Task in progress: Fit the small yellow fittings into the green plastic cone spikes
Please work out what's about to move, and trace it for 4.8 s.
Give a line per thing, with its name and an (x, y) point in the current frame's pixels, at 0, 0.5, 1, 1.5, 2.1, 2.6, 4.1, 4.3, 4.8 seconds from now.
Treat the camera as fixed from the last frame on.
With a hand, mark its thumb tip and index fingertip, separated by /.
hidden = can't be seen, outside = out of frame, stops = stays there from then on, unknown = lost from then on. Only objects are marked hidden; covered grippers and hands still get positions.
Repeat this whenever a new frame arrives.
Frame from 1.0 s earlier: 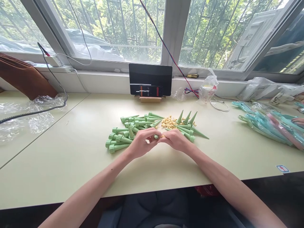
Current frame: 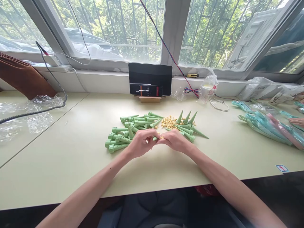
left hand: (156, 140)/(160, 141) (157, 139)/(160, 141) (158, 140)/(161, 141) (161, 139)/(158, 139) (161, 140)/(158, 141) (160, 140)/(158, 141) (158, 140)/(156, 143) (158, 142)/(159, 142) (155, 133)/(155, 135)
right hand: (157, 141)/(168, 144) (157, 142)/(167, 145) (157, 142)/(169, 145) (157, 141)/(166, 144) (157, 141)/(169, 144) (157, 141)/(170, 143) (157, 136)/(157, 136) (158, 136)/(158, 137) (163, 132)/(162, 133)

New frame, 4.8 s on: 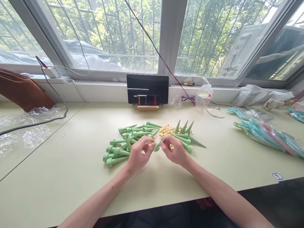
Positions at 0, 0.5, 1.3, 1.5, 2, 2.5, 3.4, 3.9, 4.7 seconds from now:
green plastic cone spike: (157, 147) (162, 129) (175, 120) (175, 121) (174, 125) stops
left hand: (155, 145)/(154, 146) (161, 156)/(150, 165) (161, 156)/(151, 165) (160, 156)/(151, 165) (161, 156)/(152, 165) (161, 156)/(157, 162) (159, 153)/(150, 162) (159, 154)/(150, 164) (160, 157)/(151, 165)
right hand: (162, 143)/(162, 144) (167, 125)/(167, 126) (178, 114)/(176, 117) (179, 116)/(176, 117) (177, 119)/(175, 121) (169, 117)/(167, 120) (164, 136)/(161, 127) (165, 136)/(161, 129) (168, 137)/(162, 134)

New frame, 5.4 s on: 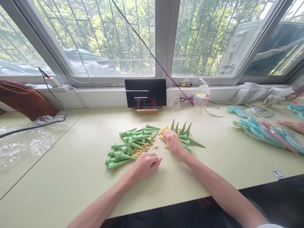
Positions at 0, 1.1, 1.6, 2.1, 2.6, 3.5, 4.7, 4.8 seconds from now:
left hand: (160, 159)/(151, 167) (159, 157)/(152, 166) (148, 145)/(148, 138) (149, 144)/(141, 133) (148, 143)/(141, 132) (150, 144)/(145, 130) (150, 147)/(153, 142) (150, 147)/(154, 143)
right hand: (166, 138)/(161, 137) (167, 136)/(160, 135) (163, 137)/(156, 136) (159, 140)/(153, 140) (158, 141)/(153, 141) stops

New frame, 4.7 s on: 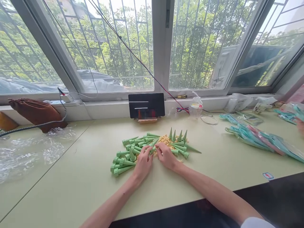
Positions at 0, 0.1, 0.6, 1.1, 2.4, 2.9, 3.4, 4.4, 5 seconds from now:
green plastic cone spike: (152, 151) (152, 150) (153, 151) (153, 148) (156, 156) (155, 159) (157, 158) (157, 155) (156, 153)
small yellow fitting: hidden hidden hidden (160, 141) (159, 143) (156, 147) stops
left hand: (152, 154)/(154, 149) (151, 154)/(155, 150) (152, 154)/(154, 149) (151, 150)/(152, 146) (152, 148)/(154, 148) (153, 148)/(153, 152) (155, 149)/(155, 150) (158, 154)/(157, 149) (158, 153)/(156, 149)
right hand: (157, 149)/(153, 148) (157, 149)/(153, 148) (157, 149)/(153, 149) (162, 144)/(159, 143) (160, 145)/(159, 144) (158, 147)/(157, 149) (158, 149)/(159, 154) (158, 148)/(158, 151) (158, 148)/(158, 152)

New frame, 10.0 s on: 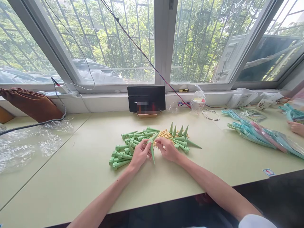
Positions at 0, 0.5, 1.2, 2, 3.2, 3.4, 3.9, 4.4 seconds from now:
left hand: (152, 143)/(152, 142) (157, 149)/(153, 136) stops

